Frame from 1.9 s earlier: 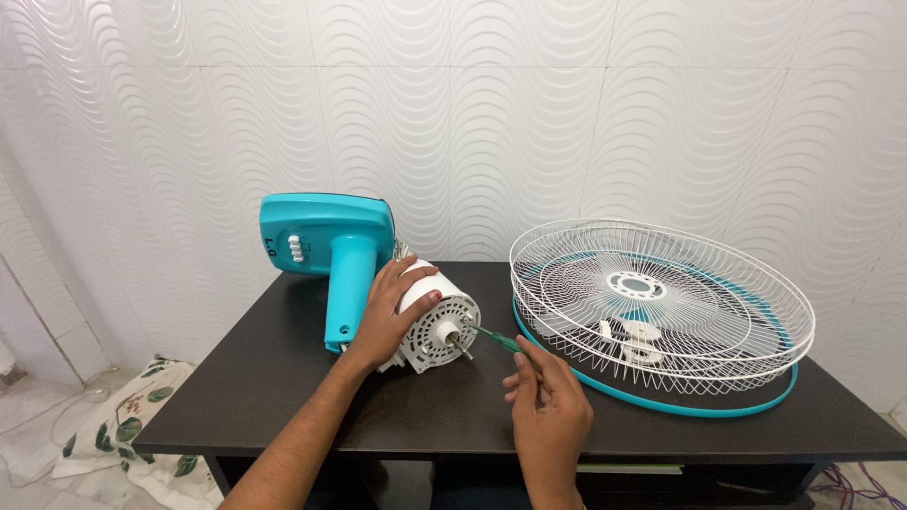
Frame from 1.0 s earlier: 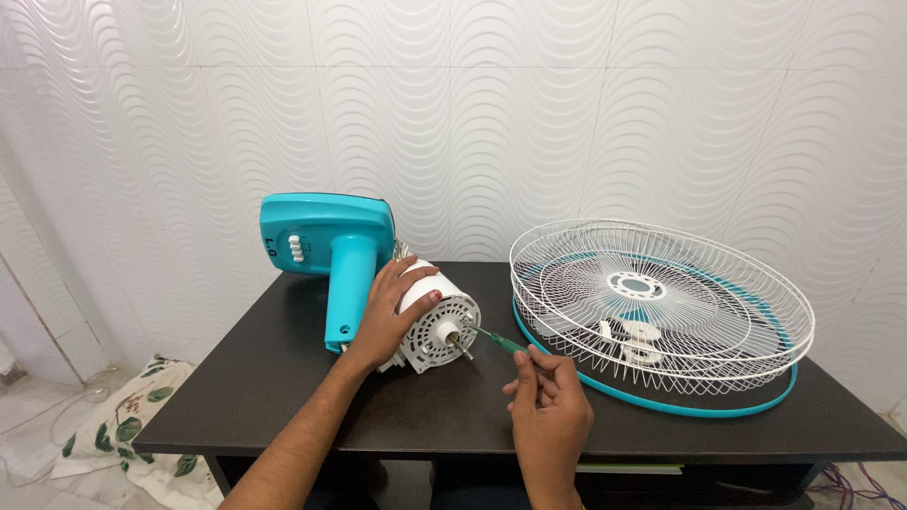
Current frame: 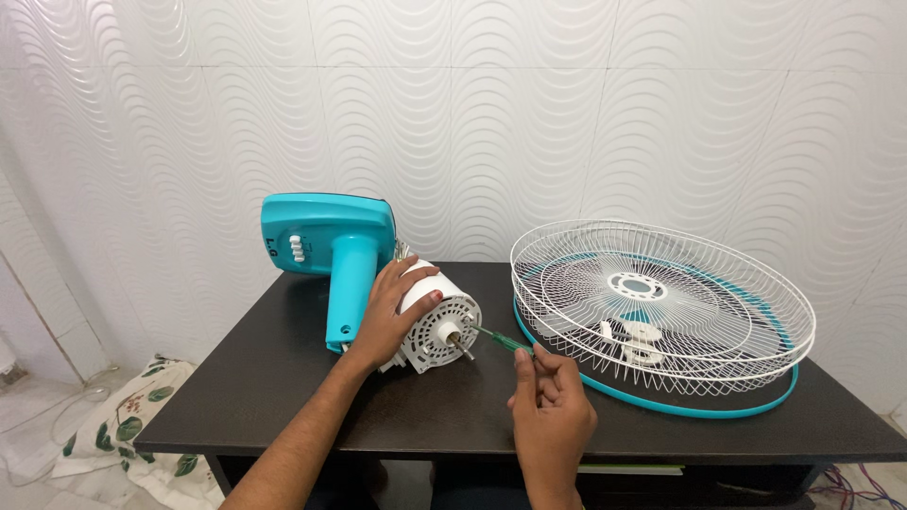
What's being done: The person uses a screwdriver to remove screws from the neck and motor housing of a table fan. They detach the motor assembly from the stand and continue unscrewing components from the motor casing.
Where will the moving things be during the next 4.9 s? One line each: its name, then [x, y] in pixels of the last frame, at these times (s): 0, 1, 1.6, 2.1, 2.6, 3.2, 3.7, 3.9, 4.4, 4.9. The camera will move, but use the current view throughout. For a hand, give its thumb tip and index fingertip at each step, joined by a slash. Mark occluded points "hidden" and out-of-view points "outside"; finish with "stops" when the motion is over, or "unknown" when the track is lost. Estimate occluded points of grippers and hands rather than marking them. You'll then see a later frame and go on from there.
left hand: [438, 296]/[436, 274] [439, 296]/[436, 273] [439, 296]/[436, 274] [439, 296]/[435, 273] [439, 296]/[436, 273] [439, 295]/[435, 274] [439, 296]/[435, 273] [440, 295]/[433, 270] [438, 331]/[447, 368] [498, 358]/[514, 370]

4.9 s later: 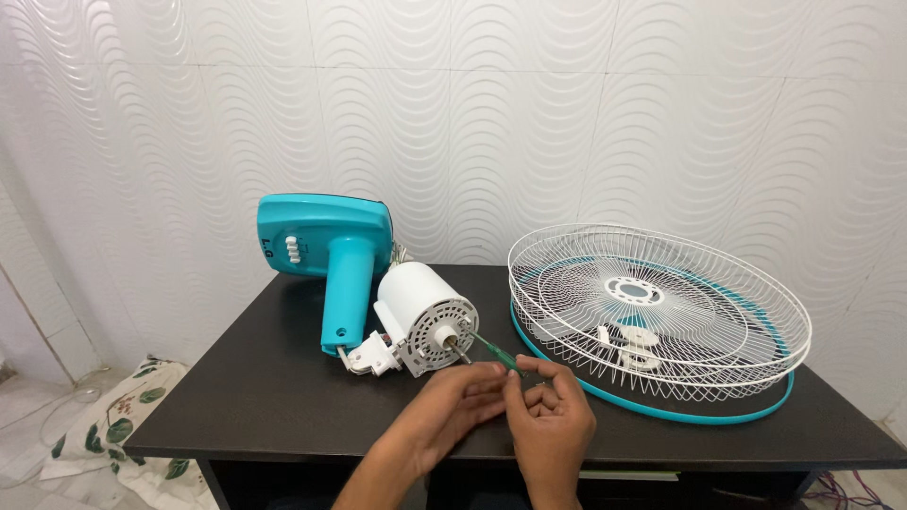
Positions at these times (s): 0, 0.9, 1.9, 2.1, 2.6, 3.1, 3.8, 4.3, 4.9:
left hand: [494, 362]/[510, 374] [489, 346]/[505, 361] [485, 353]/[505, 356] [489, 349]/[504, 359] [492, 360]/[501, 351] [487, 360]/[502, 344] [489, 350]/[495, 349] stops

